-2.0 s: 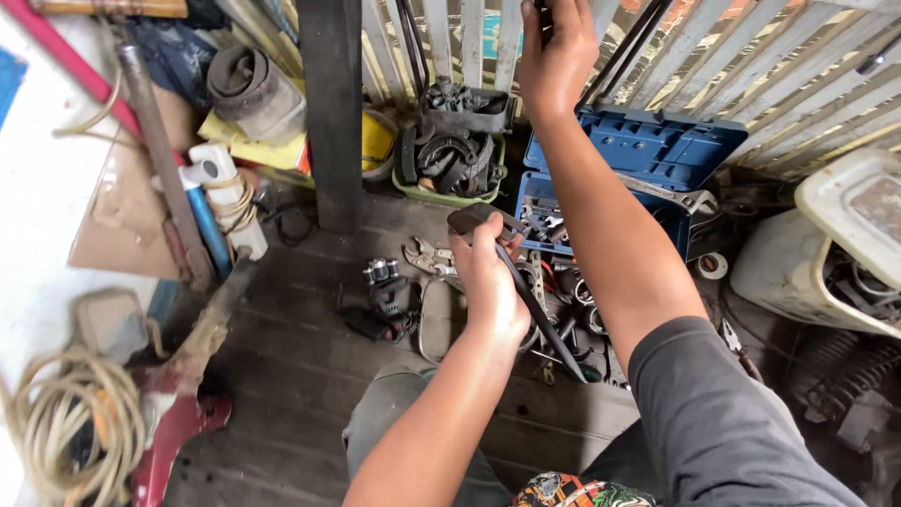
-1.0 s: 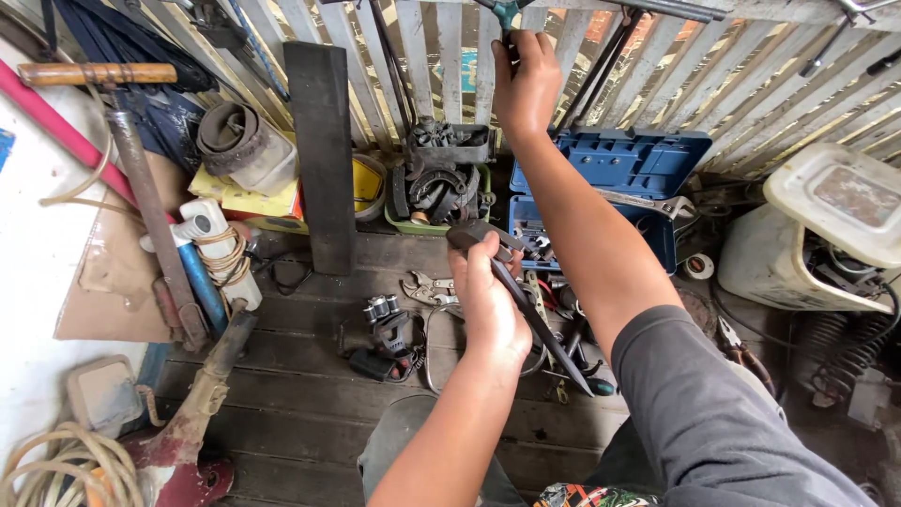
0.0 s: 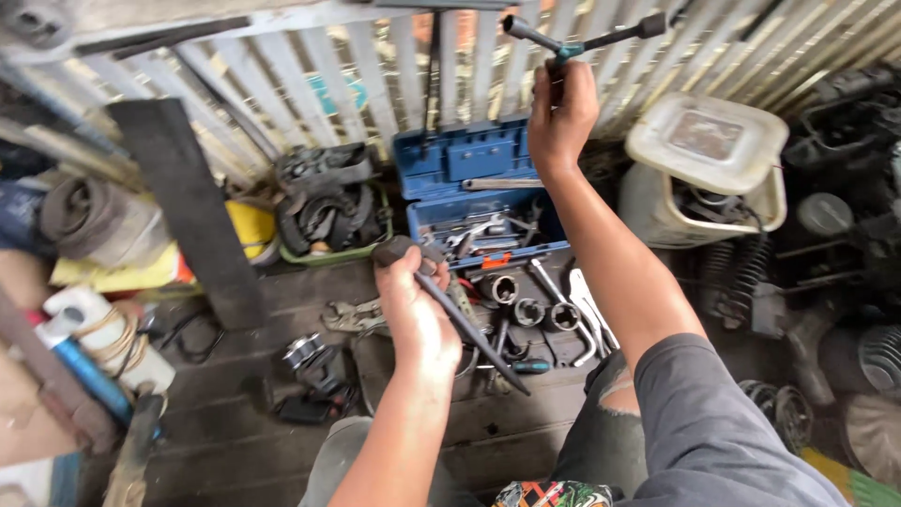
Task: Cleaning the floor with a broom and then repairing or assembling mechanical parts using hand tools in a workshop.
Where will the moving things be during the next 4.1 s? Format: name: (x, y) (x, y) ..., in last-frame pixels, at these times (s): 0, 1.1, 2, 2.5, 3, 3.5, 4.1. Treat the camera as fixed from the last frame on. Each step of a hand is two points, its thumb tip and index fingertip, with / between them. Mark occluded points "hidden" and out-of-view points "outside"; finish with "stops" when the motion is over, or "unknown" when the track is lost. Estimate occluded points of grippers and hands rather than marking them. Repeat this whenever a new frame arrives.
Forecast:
claw hammer: (431, 287) (521, 274) (526, 279) (440, 298) (344, 318) (341, 329) (368, 322)
Y-shaped socket wrench with teal hub: (566, 51) outside hidden hidden hidden hidden hidden
left hand: (410, 254)/(405, 253) (508, 238)/(504, 243) (518, 242)/(499, 234) (418, 260)/(409, 255) (312, 289)/(311, 286) (309, 301)/(308, 295) (333, 292)/(332, 286)
right hand: (545, 69)/(552, 70) outside unknown

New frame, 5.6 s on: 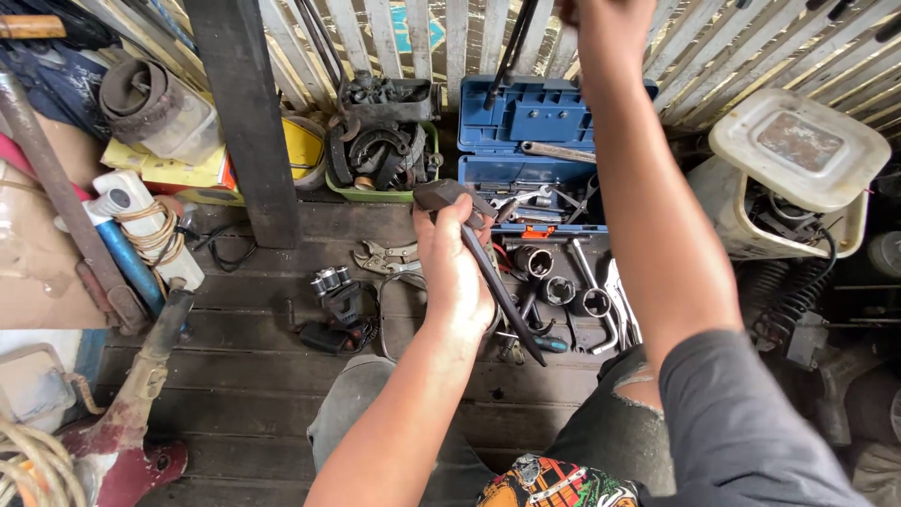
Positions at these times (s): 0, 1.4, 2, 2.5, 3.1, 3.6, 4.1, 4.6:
claw hammer: (472, 241) (600, 29) (598, 9) (595, 14) (601, 1) (712, 35) (711, 56) (634, 110)
left hand: (462, 199)/(455, 192) outside outside outside outside outside outside outside

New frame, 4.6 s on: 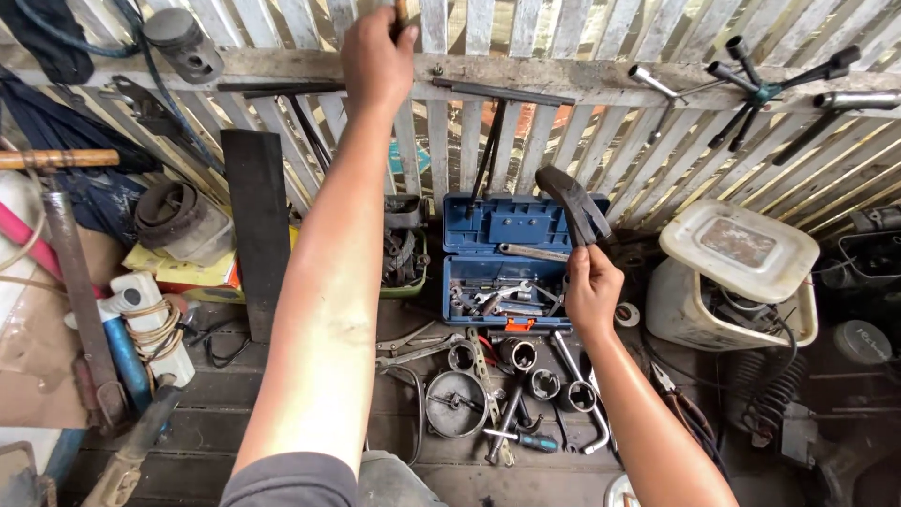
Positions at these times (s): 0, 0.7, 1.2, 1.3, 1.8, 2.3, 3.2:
claw hammer: (577, 218) (450, 261) (354, 342) (347, 341) (358, 315) (362, 316) hidden
black headlamp with silver lamps and strap: (310, 395) (310, 395) (310, 395) (310, 395) (310, 395) (316, 392) (431, 336)
left hand: (414, 26)/(401, 24) (391, 306)/(383, 278) (305, 442)/(316, 431) (304, 447)/(313, 436) (305, 431)/(287, 422) (320, 405)/(305, 402) (419, 350)/(414, 342)
right hand: (580, 246)/(574, 268) (470, 298)/(460, 308) (379, 368)/(384, 352) (372, 362)/(379, 349) (380, 331)/(375, 317) (392, 322)/(381, 312) (473, 344)/(459, 310)

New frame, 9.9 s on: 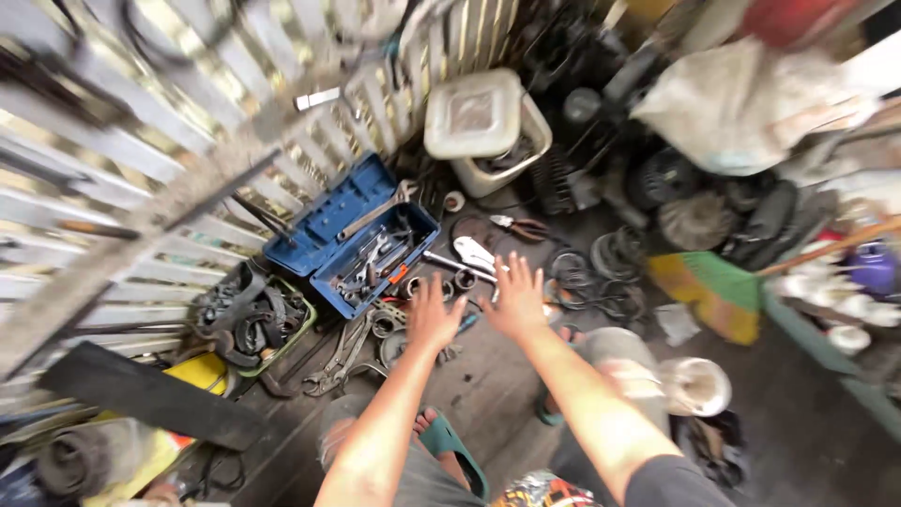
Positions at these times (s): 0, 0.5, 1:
left hand: (465, 298)/(435, 272) (463, 488)/(364, 399) outside
right hand: (481, 303)/(501, 256) (593, 420)/(608, 298) outside/(696, 356)

